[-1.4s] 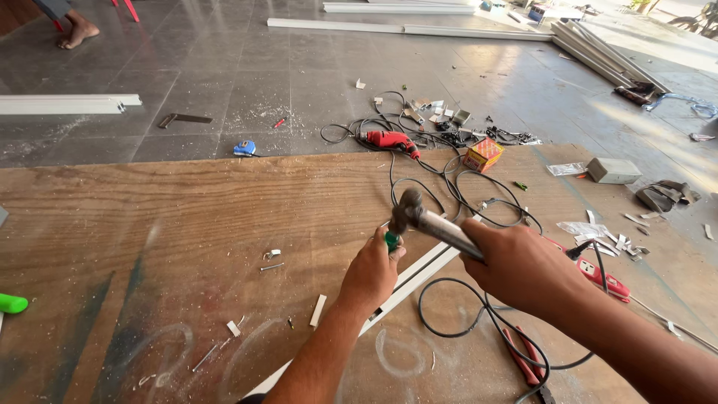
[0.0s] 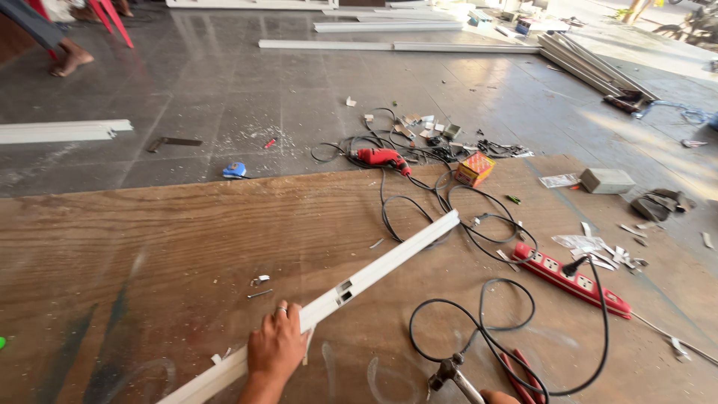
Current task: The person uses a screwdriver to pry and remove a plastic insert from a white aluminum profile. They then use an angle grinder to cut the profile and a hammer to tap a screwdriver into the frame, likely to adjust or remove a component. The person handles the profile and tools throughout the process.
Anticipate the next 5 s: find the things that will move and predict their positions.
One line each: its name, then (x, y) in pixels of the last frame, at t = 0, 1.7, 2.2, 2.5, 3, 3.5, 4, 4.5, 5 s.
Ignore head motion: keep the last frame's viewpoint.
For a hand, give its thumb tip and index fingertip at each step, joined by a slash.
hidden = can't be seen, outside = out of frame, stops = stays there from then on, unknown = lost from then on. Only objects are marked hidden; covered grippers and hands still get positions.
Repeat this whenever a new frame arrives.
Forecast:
pair of white aluminum profiles: (309, 316) (372, 232) (351, 219) (343, 206) (341, 191) (338, 191) (335, 193) (339, 195) (282, 250)
green-handled screwdriver with yellow shaft: hidden hidden hidden hidden (478, 271) (388, 263) (368, 264) (491, 244) (417, 339)
left hand: (308, 332)/(294, 309) (380, 261)/(366, 249) (370, 249)/(349, 241) (359, 237)/(339, 231) (360, 226)/(339, 220) (358, 228)/(339, 221) (354, 228)/(336, 218) (352, 229)/(337, 222) (313, 261)/(292, 238)
right hand: outside/(467, 396) (371, 250)/(382, 215) unknown

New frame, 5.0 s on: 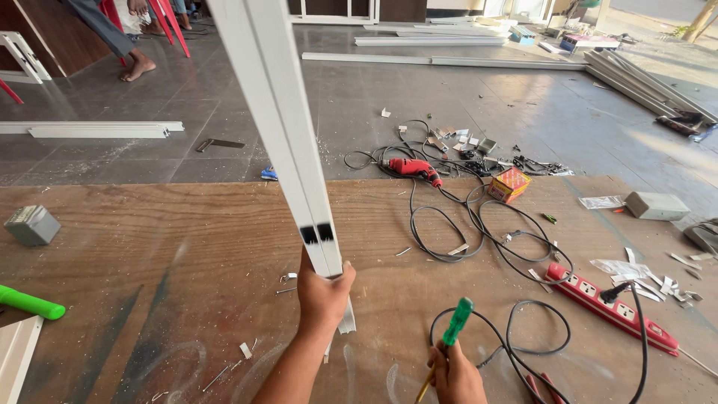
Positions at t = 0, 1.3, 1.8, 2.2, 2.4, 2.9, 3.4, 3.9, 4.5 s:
pair of white aluminum profiles: (322, 249) (161, 248) (210, 247) (209, 252) (209, 260) (237, 279) (236, 282) (244, 289) (245, 292)
green-handled screwdriver with yellow shaft: (442, 355) (539, 328) (661, 343) (647, 343) (660, 349) (482, 326) (467, 337) (473, 337) (465, 345)
left hand: (349, 263)/(331, 239) (198, 239)/(198, 234) (235, 233)/(240, 239) (236, 236)/(242, 243) (235, 244)/(240, 250) (256, 264)/(250, 268) (251, 267)/(243, 272) (261, 274)/(254, 282) (264, 280)/(255, 290)
right hand: (434, 351)/(437, 345) (560, 327)/(554, 324) outside (716, 352)/(708, 341) outside/(710, 355) (452, 306)/(445, 310) (433, 328)/(436, 322) (427, 326)/(444, 325) (431, 332)/(444, 339)

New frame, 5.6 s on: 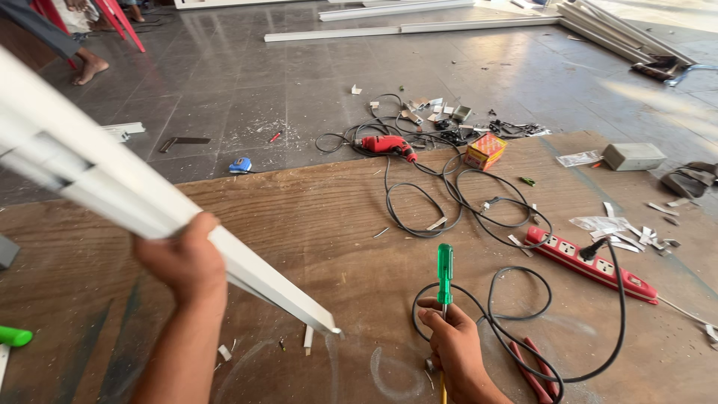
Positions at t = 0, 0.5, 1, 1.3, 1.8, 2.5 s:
pair of white aluminum profiles: (135, 196) (274, 209) (318, 229) (300, 167) (285, 204) (314, 262)
green-handled screwdriver with yellow shaft: (443, 331) (420, 347) (413, 352) (422, 349) (428, 354) hidden
left hand: (204, 219)/(184, 210) (313, 248)/(301, 228) (338, 251)/(329, 235) (336, 210)/(318, 193) (323, 232)/(301, 219) (326, 265)/(338, 283)
right hand: (424, 311)/(419, 309) (390, 344)/(395, 330) (397, 340)/(398, 329) (396, 339)/(400, 327) (402, 340)/(406, 328) unknown

